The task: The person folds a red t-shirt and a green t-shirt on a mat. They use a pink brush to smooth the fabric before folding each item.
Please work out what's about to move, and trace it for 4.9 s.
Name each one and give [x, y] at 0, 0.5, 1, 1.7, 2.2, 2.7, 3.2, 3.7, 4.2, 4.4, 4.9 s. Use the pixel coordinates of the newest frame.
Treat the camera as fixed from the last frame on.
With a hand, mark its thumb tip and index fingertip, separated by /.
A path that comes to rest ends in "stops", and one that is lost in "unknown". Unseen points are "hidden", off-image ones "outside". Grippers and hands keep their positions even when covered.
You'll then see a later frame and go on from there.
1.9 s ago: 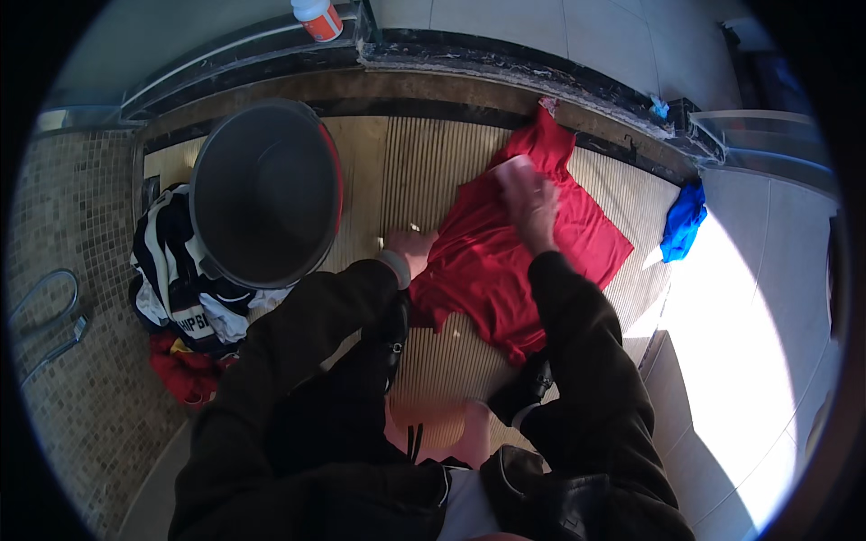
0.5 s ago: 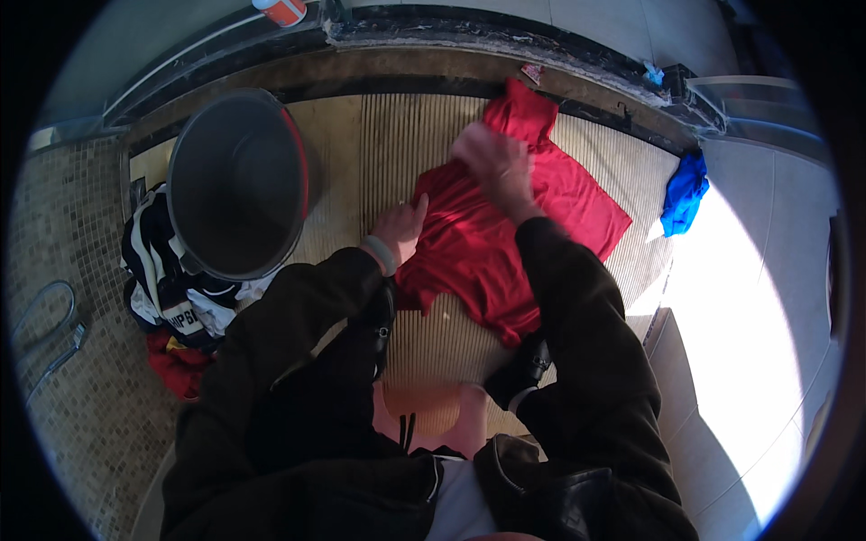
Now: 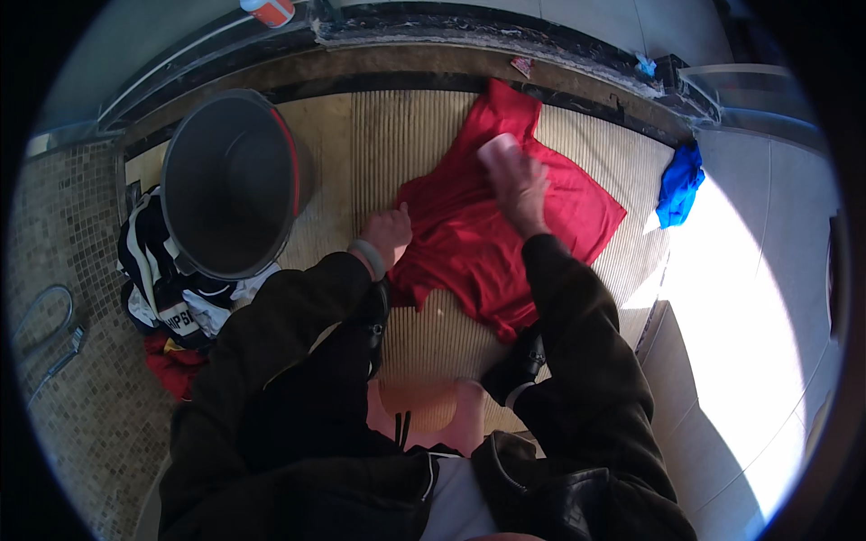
pink scrub brush: [503, 161] [539, 187] [446, 185] [477, 128] [503, 118] [493, 152] [547, 123] [483, 189] [544, 168] [484, 205] [477, 172]
left hand: [393, 229]/[399, 208] [431, 235]/[440, 206] [434, 262]/[457, 229] [435, 259]/[458, 229] [451, 252]/[462, 225] [455, 167]/[445, 153] [474, 96]/[475, 83] [443, 262]/[458, 237] [435, 267]/[453, 239] [435, 268]/[454, 239] [426, 254]/[450, 232]
right hand: [494, 176]/[489, 151] [521, 198]/[539, 174] [452, 196]/[442, 171] [465, 143]/[466, 116] [484, 121]/[529, 91] [467, 158]/[510, 134] [533, 159]/[556, 98] [475, 219]/[492, 162] [542, 184]/[550, 155] [486, 220]/[478, 192] [479, 191]/[462, 164]

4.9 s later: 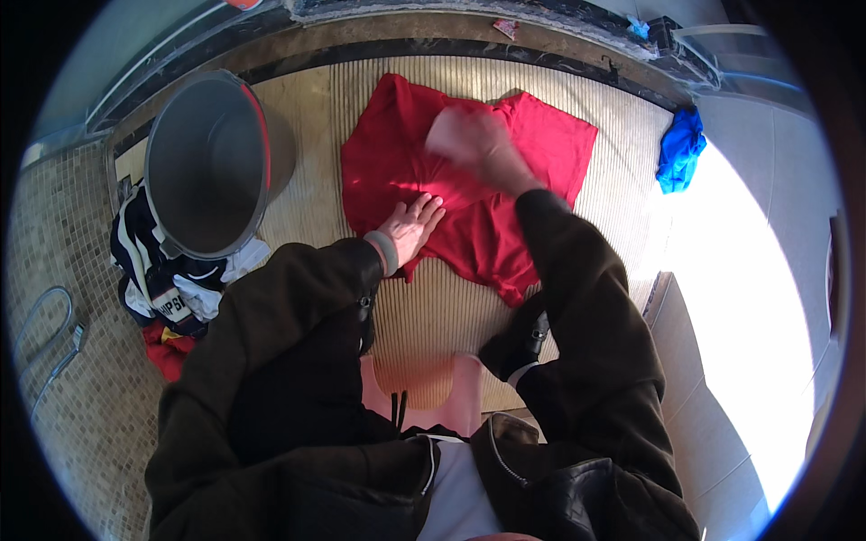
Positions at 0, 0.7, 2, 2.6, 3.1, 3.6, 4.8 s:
pink scrub brush: [455, 135] [486, 110] [566, 126] [565, 220] [547, 175] [554, 177] [500, 166]
left hand: [411, 225]/[435, 201] [422, 234]/[437, 208] [502, 127]/[508, 104] [483, 173]/[503, 169] [456, 194]/[485, 179] [453, 197]/[485, 179] [398, 177]/[409, 141]
right hand: [459, 155]/[438, 128] [478, 129]/[494, 86] [555, 144]/[574, 107] [561, 234]/[573, 194] [537, 194]/[558, 156] [547, 197]/[565, 161] [502, 190]/[509, 146]

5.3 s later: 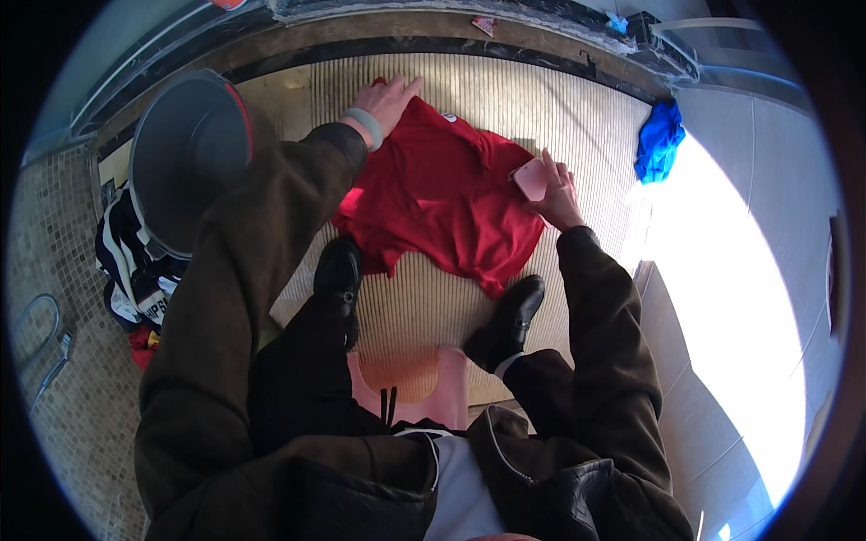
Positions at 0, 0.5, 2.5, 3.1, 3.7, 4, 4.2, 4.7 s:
red t-shirt: [436, 187] [448, 169] [447, 186] stops
pink scrub brush: [533, 180] [571, 194] [462, 161] [431, 152] [446, 161] [481, 166] [479, 169] [484, 173]
left hand: [397, 110]/[412, 87] [384, 98]/[402, 90] [385, 166]/[387, 133] [395, 172]/[405, 155] [388, 179]/[397, 160] [419, 190]/[438, 172] [413, 196]/[437, 177] [413, 195]/[438, 177]
right hand: [526, 206]/[543, 153] [576, 202]/[578, 179] [455, 172]/[469, 140] [426, 163]/[470, 124] [425, 167]/[468, 146] [456, 166]/[501, 157] [462, 172]/[502, 157] [473, 172]/[505, 166]

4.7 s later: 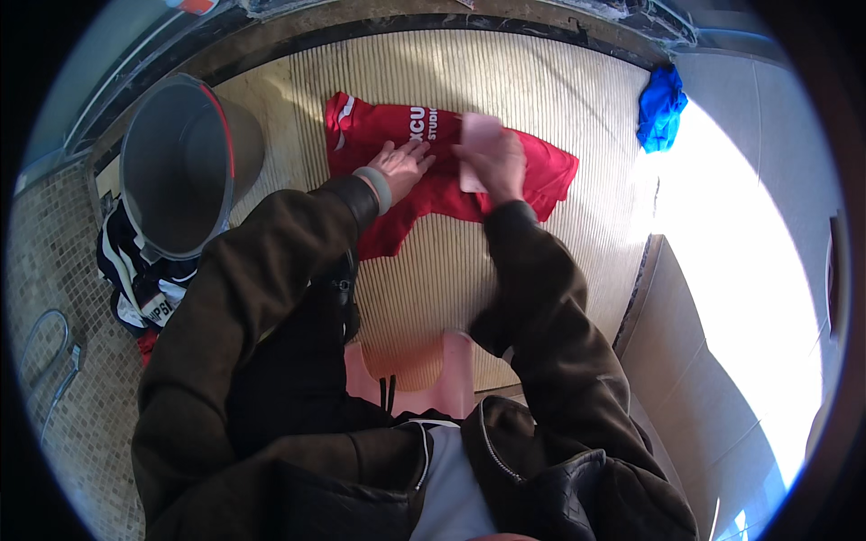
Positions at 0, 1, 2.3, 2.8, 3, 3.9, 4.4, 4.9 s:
red t-shirt: [441, 165] [441, 165] [432, 181] [438, 176] stops
pink scrub brush: [479, 149] [491, 152] [491, 199] [459, 167] [383, 159] [441, 165] [455, 174] [474, 178]
left hand: [406, 177]/[431, 156] [414, 176]/[448, 149] [367, 194]/[374, 175] [348, 177]/[340, 149] [342, 170]/[325, 149] [340, 171]/[329, 147] [357, 185]/[363, 138] [372, 188]/[404, 164]
right hand: [467, 148]/[501, 141] [470, 152]/[499, 144] [481, 224]/[500, 187] [420, 167]/[462, 164] [359, 168]/[415, 143] [405, 174]/[451, 159] [426, 179]/[469, 167] [443, 184]/[487, 174]

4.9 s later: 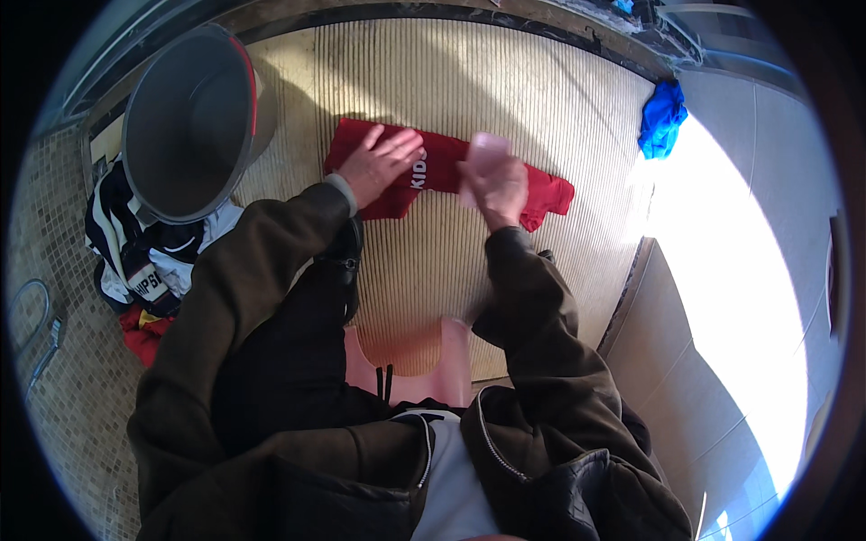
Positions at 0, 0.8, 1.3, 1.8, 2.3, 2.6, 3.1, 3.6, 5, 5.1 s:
red t-shirt: [440, 165] [440, 165] [440, 165] [440, 165] [442, 166] [477, 66] [458, 139] stops
pink scrub brush: [484, 166] [508, 176] [539, 186] [519, 176] [540, 195] [589, 146] [526, 153] [489, 140] [483, 87] [515, 90]
left hand: [382, 169]/[417, 147] [422, 175]/[427, 165] [423, 178]/[447, 159] [420, 175]/[449, 158] [376, 138]/[387, 119] [397, 70]/[410, 58] [382, 150]/[393, 118] [371, 150]/[381, 101] [376, 148]/[392, 102] [381, 149]/[396, 105]
right hand: [454, 170]/[496, 164] [493, 172]/[520, 175] [513, 183]/[533, 185] [502, 178]/[533, 175] [539, 210]/[553, 182] [584, 165]/[603, 141] [507, 164]/[529, 138] [458, 145]/[502, 112] [468, 99]/[487, 68] [485, 97]/[505, 70]

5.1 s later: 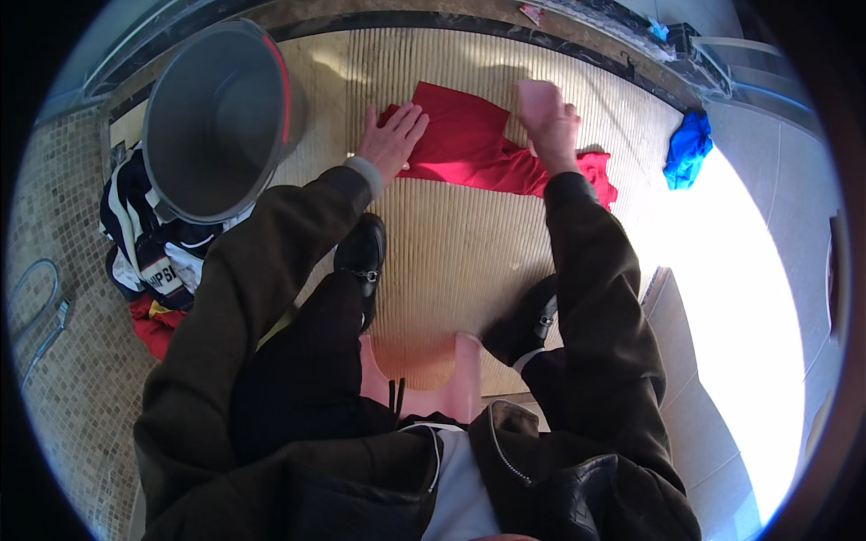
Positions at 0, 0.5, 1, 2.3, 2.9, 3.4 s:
pink scrub brush: [539, 110] [525, 109] [522, 140] [598, 193] [584, 175] [597, 180]
left hand: [402, 163]/[419, 120] [390, 172]/[407, 153] [392, 180]/[403, 167] [451, 177]/[481, 155] [457, 178]/[491, 163] [459, 179]/[491, 163]
right hand: [508, 115]/[529, 89] [494, 118]/[526, 85] [489, 141]/[533, 116] [570, 188]/[608, 182] [550, 178]/[595, 162] [564, 180]/[596, 167]

